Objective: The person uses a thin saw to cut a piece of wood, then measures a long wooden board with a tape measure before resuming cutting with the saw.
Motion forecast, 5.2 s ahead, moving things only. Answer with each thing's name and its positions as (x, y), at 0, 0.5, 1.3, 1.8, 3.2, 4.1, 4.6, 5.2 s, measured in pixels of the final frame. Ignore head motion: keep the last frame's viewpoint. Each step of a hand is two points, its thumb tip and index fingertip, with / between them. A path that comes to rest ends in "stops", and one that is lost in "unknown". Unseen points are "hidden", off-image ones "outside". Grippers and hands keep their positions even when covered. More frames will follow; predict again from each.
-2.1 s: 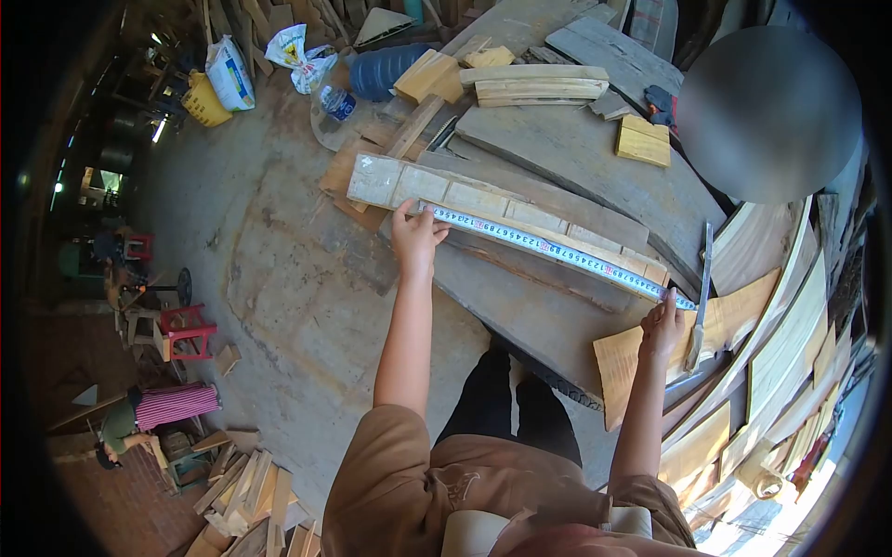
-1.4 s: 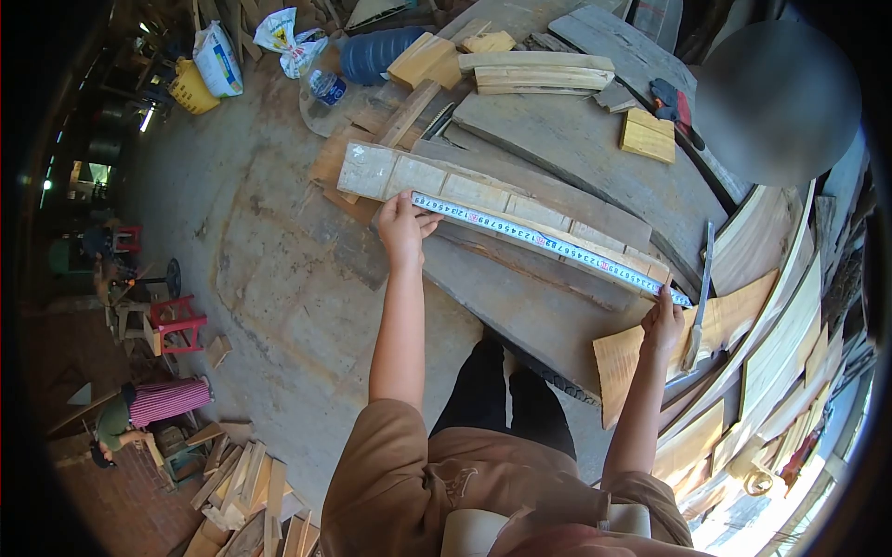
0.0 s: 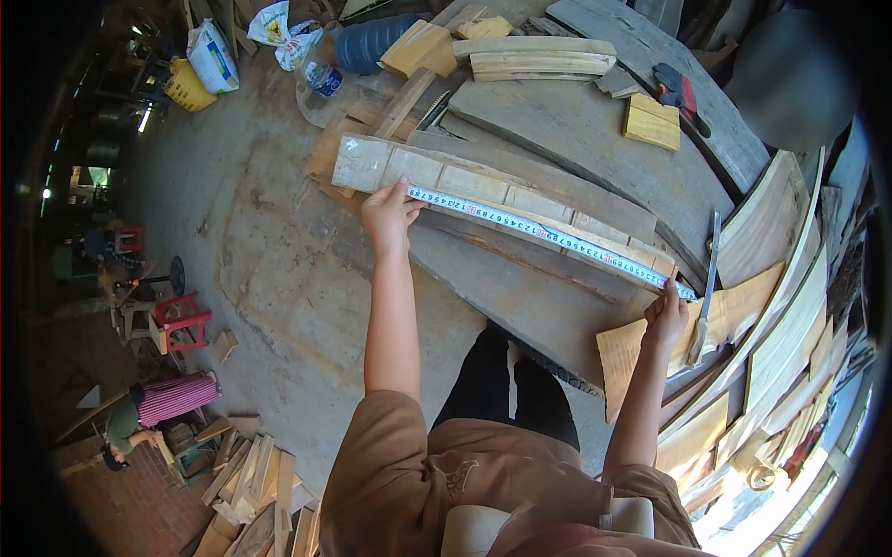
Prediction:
blue and white measuring tape strip: (552, 235) (552, 235) (543, 244) (543, 245) (524, 240) (539, 228) (512, 99) (535, 104)
left hand: (404, 178)/(409, 185) (404, 178)/(410, 187) (402, 177)/(403, 184) (399, 174)/(399, 181) (399, 175)/(394, 179) (367, 180)/(369, 184) (348, 115)/(357, 118) (400, 93)/(410, 105)

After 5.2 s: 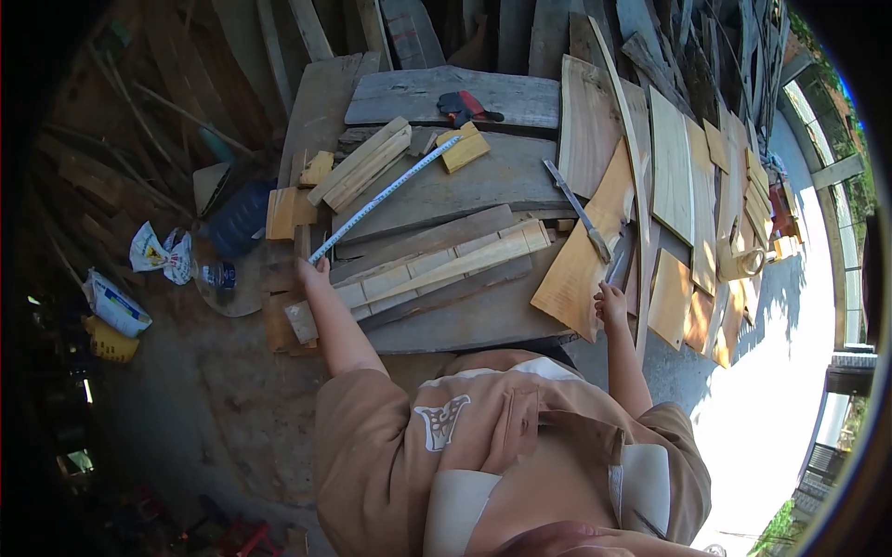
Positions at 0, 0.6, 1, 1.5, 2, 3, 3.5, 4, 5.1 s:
thin hand saw with wooden handle: (578, 209) (586, 218) (579, 216) (569, 210) (546, 220) (538, 215) (579, 277) (561, 254) (544, 215)
left hand: (295, 254)/(306, 258) (513, 256)/(500, 214) (542, 252)/(543, 216) (548, 248)/(539, 216) (546, 248)/(539, 218) (545, 241)/(534, 217) (546, 241)/(533, 212) stops
right hand: (601, 280)/(597, 285) (605, 241)/(612, 235) (590, 246)/(595, 247) (588, 250)/(589, 249) (562, 259)/(565, 261) (558, 250)/(559, 250) (602, 313)/(599, 311) (583, 291)/(584, 292) (564, 250)/(565, 254)

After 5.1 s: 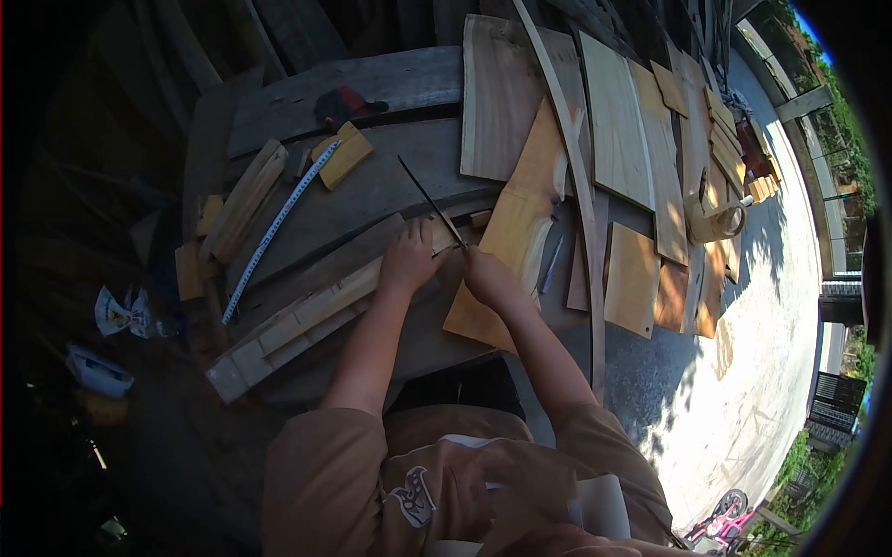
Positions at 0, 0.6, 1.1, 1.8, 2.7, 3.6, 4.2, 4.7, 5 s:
thin hand saw with wooden handle: (443, 217) (448, 225) (443, 217) (467, 256) (493, 281) (466, 254) (493, 287) (489, 285) (444, 219)
right hand: (468, 261)/(475, 264) (474, 270)/(482, 272) (473, 262)/(477, 264) (501, 308)/(504, 306) (526, 323)/(532, 323) (500, 300)/(502, 301) (525, 336)/(526, 335) (520, 328)/(522, 328) (477, 267)/(480, 268)

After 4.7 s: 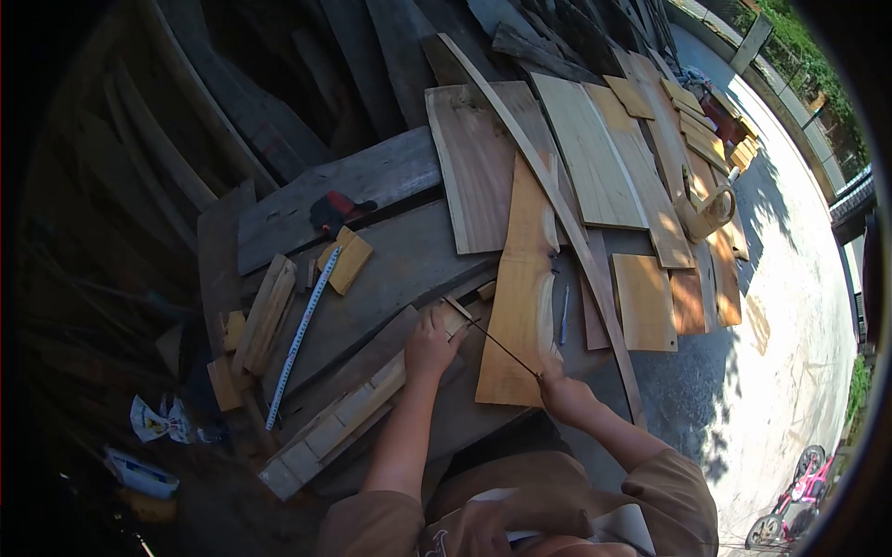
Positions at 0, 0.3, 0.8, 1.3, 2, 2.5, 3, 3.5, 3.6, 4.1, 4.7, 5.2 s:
thin hand saw with wooden handle: (507, 352) (452, 303) (459, 309) (482, 329) (447, 301) (458, 309) (481, 328) (511, 352) (483, 330) (485, 334) (487, 335) (478, 325)
left hand: (460, 330)/(433, 310) (461, 328)/(435, 309) (462, 331)/(434, 308) (461, 330)/(432, 308) (460, 331)/(433, 310) (461, 330)/(433, 308) (460, 330)/(433, 309) (460, 331)/(434, 310) (460, 330)/(434, 310) (460, 334)/(431, 307) (458, 335)/(453, 303) (457, 336)/(457, 306)
right hand: (545, 384)/(547, 384) (493, 339)/(495, 339) (499, 342)/(501, 343) (519, 360)/(527, 361) (485, 338)/(494, 340) (493, 341)/(498, 341) (518, 363)/(525, 364) (548, 390)/(553, 386) (518, 362)/(524, 360) (566, 412)/(572, 411) (525, 383)/(538, 384) (517, 359)/(523, 369)

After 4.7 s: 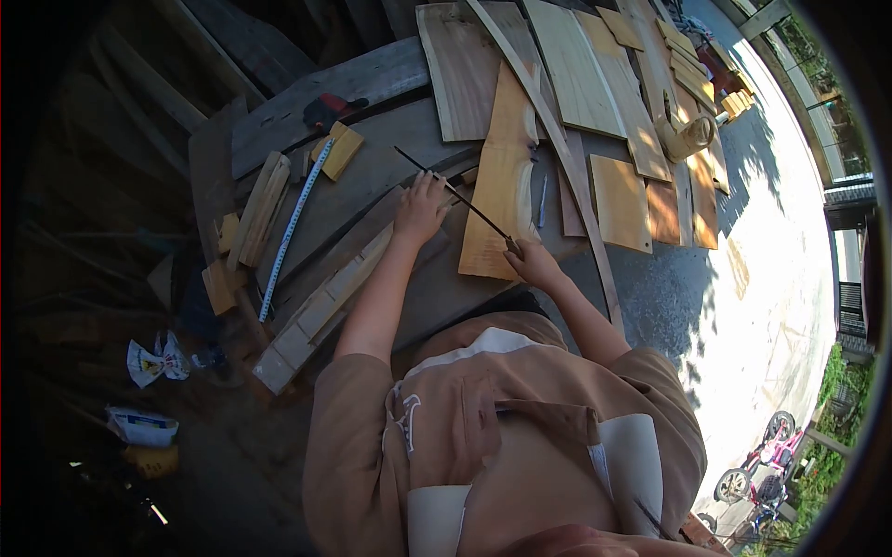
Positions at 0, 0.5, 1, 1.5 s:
thin hand saw with wooden handle: (470, 206) (461, 198) (450, 189) (449, 189)
left hand: (444, 207)/(439, 177) (442, 208)/(443, 180) (440, 209)/(441, 179) (420, 217)/(400, 186)
right hand: (505, 252)/(518, 256) (497, 228)/(504, 242) (469, 210)/(485, 221) (477, 215)/(486, 219)

